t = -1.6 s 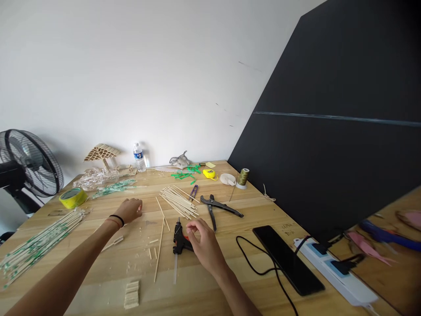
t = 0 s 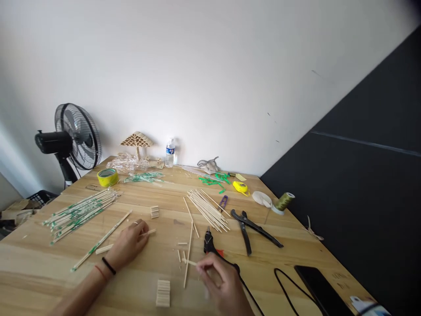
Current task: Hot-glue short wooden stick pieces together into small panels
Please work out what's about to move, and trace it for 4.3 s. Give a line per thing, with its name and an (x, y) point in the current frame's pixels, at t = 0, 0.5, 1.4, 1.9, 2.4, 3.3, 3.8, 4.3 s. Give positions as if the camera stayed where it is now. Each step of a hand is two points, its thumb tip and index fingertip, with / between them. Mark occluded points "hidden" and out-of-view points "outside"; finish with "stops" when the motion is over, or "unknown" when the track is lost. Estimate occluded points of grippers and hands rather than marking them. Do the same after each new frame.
long wooden stick: (191, 217) (191, 217) (190, 200) (189, 190) (176, 227) (185, 235) (177, 229) (164, 223)
short wooden stick piece: (151, 232) (151, 232) (151, 232) (150, 237) (151, 237) (158, 239) (151, 235) (139, 234)
left hand: (146, 232)/(145, 236) (152, 240)/(150, 239) (155, 243)/(153, 241) (151, 237)/(150, 242) (150, 239)/(154, 246) (157, 244)/(157, 253) (154, 240)/(148, 251) (147, 233)/(142, 245)
right hand: (199, 265)/(198, 271) (179, 200)/(182, 194) unknown

